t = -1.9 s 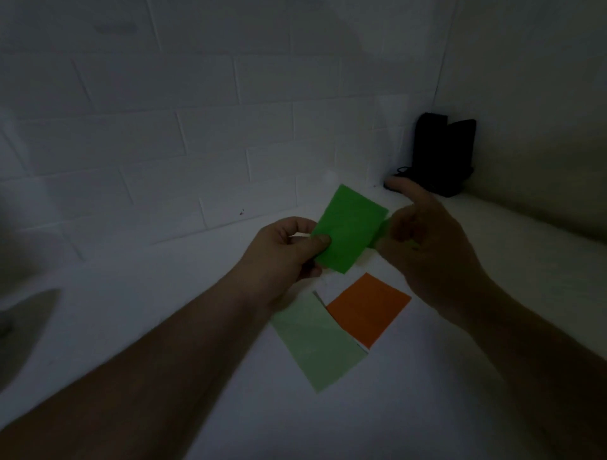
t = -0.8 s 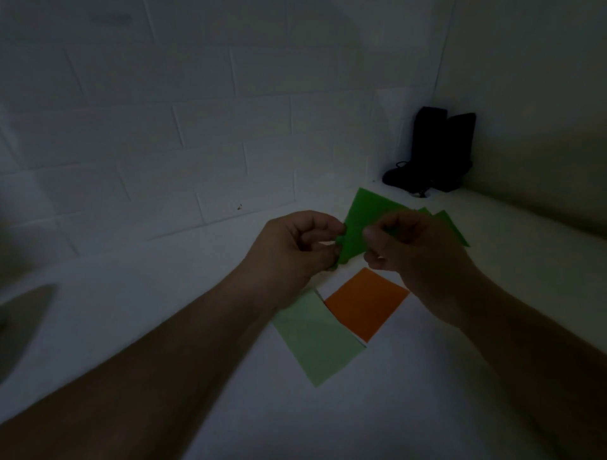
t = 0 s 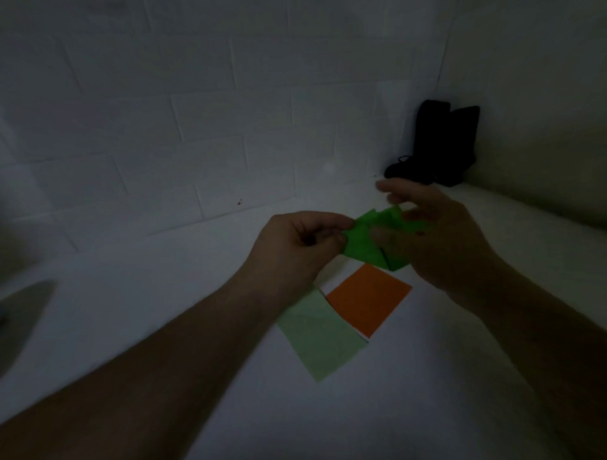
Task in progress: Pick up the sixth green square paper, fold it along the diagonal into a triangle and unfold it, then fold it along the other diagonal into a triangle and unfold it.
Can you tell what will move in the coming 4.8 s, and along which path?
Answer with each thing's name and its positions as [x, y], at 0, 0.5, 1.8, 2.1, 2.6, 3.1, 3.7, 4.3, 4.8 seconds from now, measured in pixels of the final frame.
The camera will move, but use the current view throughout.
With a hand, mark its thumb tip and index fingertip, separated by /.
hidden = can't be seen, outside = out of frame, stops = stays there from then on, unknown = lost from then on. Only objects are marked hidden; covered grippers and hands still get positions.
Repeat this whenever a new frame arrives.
bright green square paper: [377, 244] [379, 251] [383, 262] [383, 260] [382, 257] [380, 255] [380, 256] [378, 194] [383, 199]
left hand: [339, 238]/[349, 224] [348, 251]/[351, 222] [341, 251]/[345, 238] [341, 249]/[341, 237] [335, 242]/[333, 228] [329, 246]/[336, 230] [344, 265]/[347, 252] [349, 238]/[353, 227] [352, 241]/[352, 231]
right hand: [372, 229]/[378, 187] [374, 244]/[378, 224] [368, 242]/[369, 233] [368, 242]/[371, 231] [370, 236]/[375, 229] [371, 237]/[376, 229] [375, 227]/[379, 208] [366, 233]/[367, 198] [363, 241]/[366, 208]

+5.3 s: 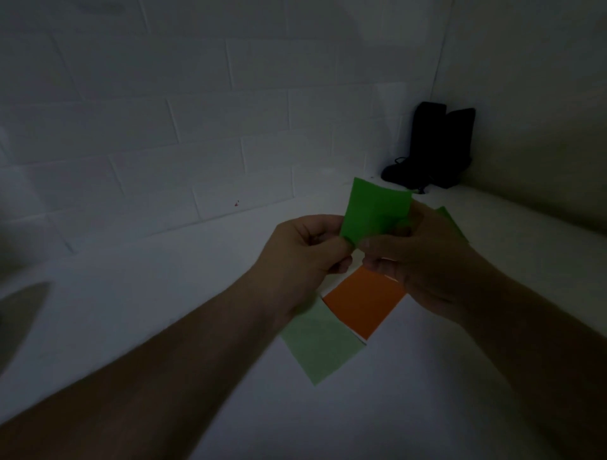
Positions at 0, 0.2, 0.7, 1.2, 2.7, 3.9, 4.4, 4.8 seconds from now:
bright green square paper: [375, 209] [371, 205] [368, 205] [368, 205] [389, 197] [388, 198] [385, 200] [378, 200]
left hand: [345, 246]/[361, 231] [344, 246]/[359, 228] [342, 246]/[357, 229] [340, 247]/[355, 231] [342, 247]/[349, 232] [340, 248]/[354, 232] [340, 248]/[353, 234] [333, 248]/[345, 236]
right hand: [362, 249]/[362, 220] [368, 240]/[368, 197] [374, 233]/[384, 184] [384, 225]/[397, 178] [356, 244]/[360, 216] [367, 241]/[368, 209] [379, 231]/[377, 199] [394, 212]/[405, 181]

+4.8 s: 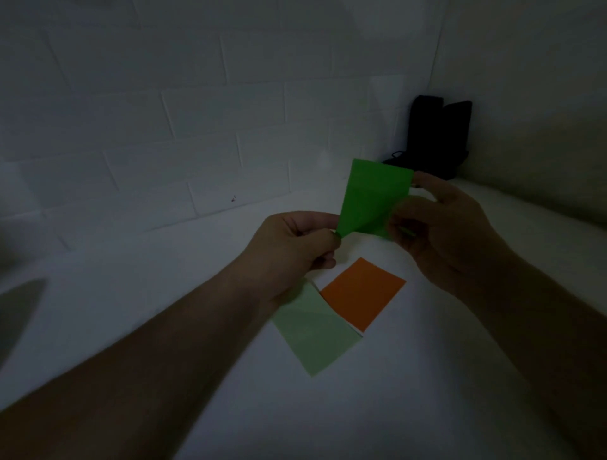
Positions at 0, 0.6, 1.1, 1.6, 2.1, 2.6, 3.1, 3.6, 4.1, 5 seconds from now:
bright green square paper: [375, 193] [367, 205] [355, 220] [359, 265] [362, 209] [352, 205] [348, 215] [351, 205] [351, 206] [354, 220]
left hand: [330, 242]/[342, 230] [324, 252]/[337, 240] [327, 225]/[332, 224] [336, 248]/[342, 232] [331, 220]/[335, 220] [325, 218]/[330, 204] [333, 234]/[337, 217] [325, 211]/[331, 215] [330, 215]/[328, 216] [334, 218]/[337, 210]
right hand: [391, 205]/[401, 174] [380, 217]/[389, 179] [365, 230]/[366, 219] [358, 246]/[351, 215] [369, 219]/[375, 207] [373, 223]/[369, 209] [365, 237]/[367, 219] [372, 211]/[371, 212] [368, 212]/[378, 216] [370, 223]/[365, 211]

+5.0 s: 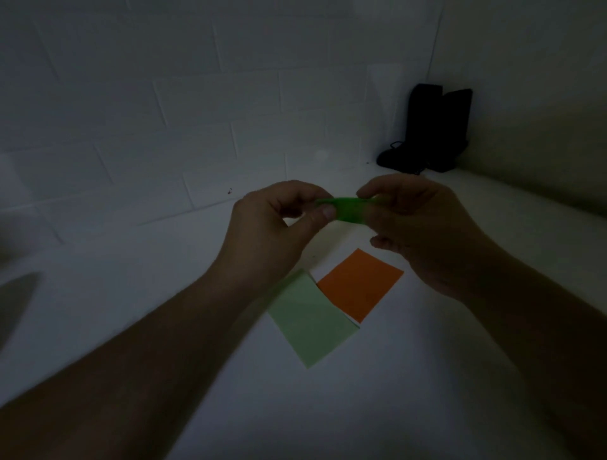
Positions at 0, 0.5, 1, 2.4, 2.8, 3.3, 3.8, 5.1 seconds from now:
bright green square paper: [350, 210] [339, 221] [343, 226] [351, 254] [354, 244] [351, 236] [352, 250] [354, 263]
left hand: [330, 208]/[333, 200] [322, 210]/[331, 206] [324, 218]/[329, 211] [339, 231]/[343, 244] [339, 233]/[342, 236] [334, 228]/[334, 229] [337, 231]/[336, 248] [337, 244]/[333, 254]
right hand: [366, 212]/[361, 200] [365, 216]/[361, 192] [368, 210]/[367, 203] [355, 224]/[362, 229] [364, 216]/[369, 221] [372, 211]/[372, 214] [362, 221]/[365, 227] [354, 246]/[343, 207]

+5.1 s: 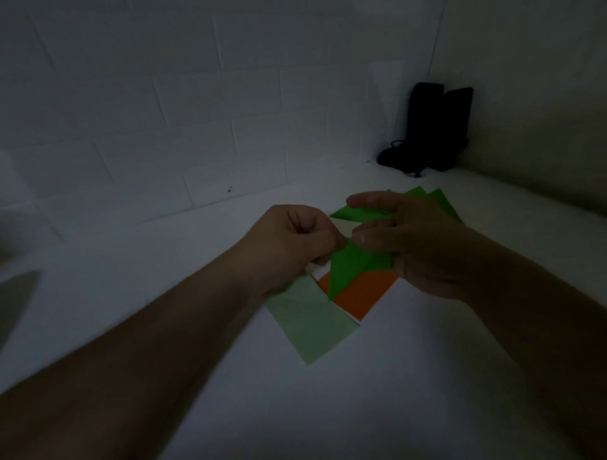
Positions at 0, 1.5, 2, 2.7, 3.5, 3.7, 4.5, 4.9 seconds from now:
bright green square paper: [355, 261] [348, 250] [362, 221] [359, 268] [367, 230] [364, 225] [348, 217] [344, 226]
left hand: [337, 242]/[334, 252] [326, 233]/[308, 248] [330, 232]/[328, 214] [338, 244]/[343, 234] [378, 256]/[347, 231] [361, 248]/[355, 226] [333, 225]/[330, 200] [327, 235]/[333, 215]
right hand: [355, 244]/[344, 205] [367, 235]/[359, 200] [393, 177]/[364, 199] [356, 246]/[334, 223] [356, 219]/[346, 219] [355, 213]/[347, 210] [358, 221]/[364, 213] [361, 247]/[338, 228]

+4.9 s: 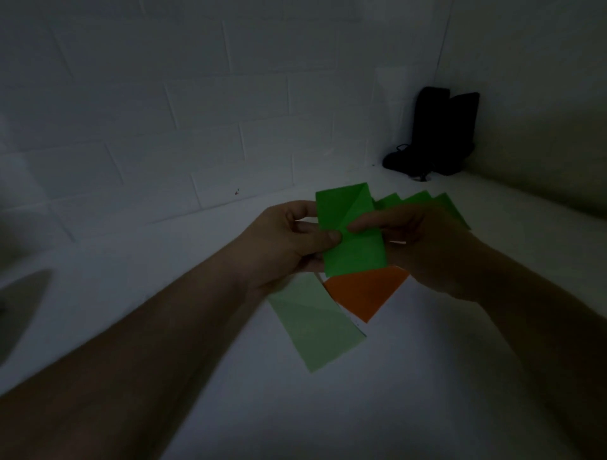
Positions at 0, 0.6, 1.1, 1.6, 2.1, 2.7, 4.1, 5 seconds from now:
bright green square paper: [351, 230] [353, 222] [351, 212] [360, 213] [358, 212] [351, 219] [355, 211] [368, 215]
left hand: [334, 239]/[340, 218] [339, 241]/[356, 226] [339, 254]/[357, 223] [350, 254]/[367, 223] [347, 259]/[360, 230] [345, 251]/[353, 242] [336, 224]/[341, 201] [344, 229]/[348, 214]
right hand: [367, 251]/[345, 231] [356, 253]/[355, 237] [363, 232]/[366, 222] [361, 234]/[381, 198] [355, 248]/[359, 199] [375, 227]/[365, 186] [369, 213]/[376, 213] [353, 242]/[369, 192]

